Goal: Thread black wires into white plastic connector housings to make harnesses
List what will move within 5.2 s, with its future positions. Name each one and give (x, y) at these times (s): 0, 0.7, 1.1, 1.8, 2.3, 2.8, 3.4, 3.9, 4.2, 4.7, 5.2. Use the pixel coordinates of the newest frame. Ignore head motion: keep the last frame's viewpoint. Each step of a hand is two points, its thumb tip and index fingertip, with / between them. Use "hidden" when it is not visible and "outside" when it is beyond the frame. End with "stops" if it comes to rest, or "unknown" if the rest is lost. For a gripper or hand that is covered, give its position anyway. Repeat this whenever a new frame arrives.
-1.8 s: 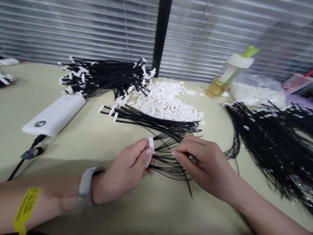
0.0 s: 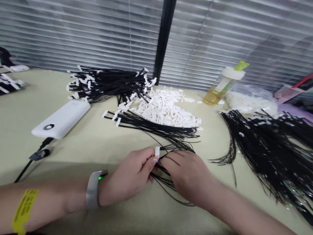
black wire harness with white connector: (165, 172) (164, 172) (165, 173) (172, 172) (181, 28) (110, 83) hidden hidden hidden hidden hidden
black wire harness with white connector: hidden hidden hidden hidden hidden hidden (153, 127) (165, 124) (192, 119) (179, 135) (190, 146)
left hand: (158, 157)/(154, 170) (157, 156)/(156, 168) (157, 156)/(153, 168) (158, 160)/(155, 170) outside (80, 98)/(88, 94) (131, 112)/(129, 109) (137, 100)/(137, 99) (156, 94)/(158, 92) (148, 143)/(159, 116) (160, 150)/(159, 146)
right hand: (171, 169)/(164, 171) (168, 164)/(165, 171) (171, 166)/(170, 176) (185, 152)/(173, 146) (224, 16)/(215, 20) (177, 105)/(177, 105) (191, 137)/(192, 139) (201, 128)/(199, 129) (217, 121)/(212, 122) (197, 140)/(189, 142) (290, 121)/(292, 112)

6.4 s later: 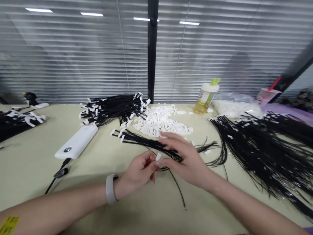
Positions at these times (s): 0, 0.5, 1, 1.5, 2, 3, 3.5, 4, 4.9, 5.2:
black wire harness with white connector: (183, 157) (182, 158) (177, 158) (177, 168) (177, 169) (179, 173) (180, 165) (179, 166) (176, 171) (177, 175)
single black wire: hidden hidden hidden hidden hidden hidden (205, 125) (194, 150) (189, 153) (187, 153)
left hand: (162, 161)/(155, 167) (157, 155)/(153, 162) (156, 154)/(153, 161) (156, 155)/(152, 163) (157, 157)/(154, 165) (160, 161)/(155, 167) (157, 155)/(154, 163) (155, 154)/(154, 161) (160, 159)/(155, 167) (161, 162)/(157, 170)

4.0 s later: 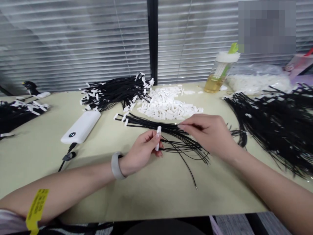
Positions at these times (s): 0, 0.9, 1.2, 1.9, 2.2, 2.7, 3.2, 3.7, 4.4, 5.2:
black wire harness with white connector: (188, 146) (185, 152) (186, 156) (183, 142) (186, 144) (190, 143) (192, 142) (190, 142) (192, 142) (189, 141)
single black wire: (208, 128) (200, 132) (198, 132) (185, 117) (188, 119) (189, 116) hidden hidden hidden hidden
left hand: (161, 135)/(160, 142) (167, 140)/(162, 148) (168, 143)/(163, 151) (161, 133)/(160, 140) (163, 135)/(161, 144) (164, 134)/(160, 144) (166, 135)/(161, 145) (166, 134)/(162, 143) (165, 136)/(161, 142) (163, 132)/(160, 139)
right hand: (182, 127)/(180, 129) (178, 134)/(175, 136) (175, 135)/(172, 137) (175, 139)/(172, 142) (171, 141)/(173, 145) (173, 139)/(173, 143) (174, 140)/(174, 143) (175, 142)/(172, 143) (199, 113)/(198, 113) unknown

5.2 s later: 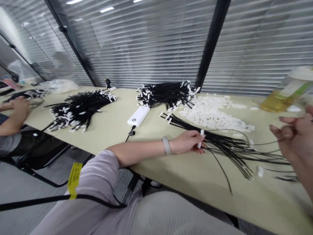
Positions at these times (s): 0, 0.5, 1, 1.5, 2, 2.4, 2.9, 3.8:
black wire harness with white connector: (235, 150) (234, 148) (236, 158) (234, 156) (236, 159) (237, 160) (238, 161) (228, 152)
single black wire: (240, 128) (237, 129) (231, 137) (230, 139) (230, 139) (228, 138) (232, 130) (224, 125)
left hand: (207, 136)/(203, 140) (207, 136)/(203, 141) (208, 144)/(199, 148) (205, 140)/(198, 145) (206, 143)/(198, 148) (209, 148)/(202, 152) (208, 148)/(202, 153) (200, 137)/(196, 142)

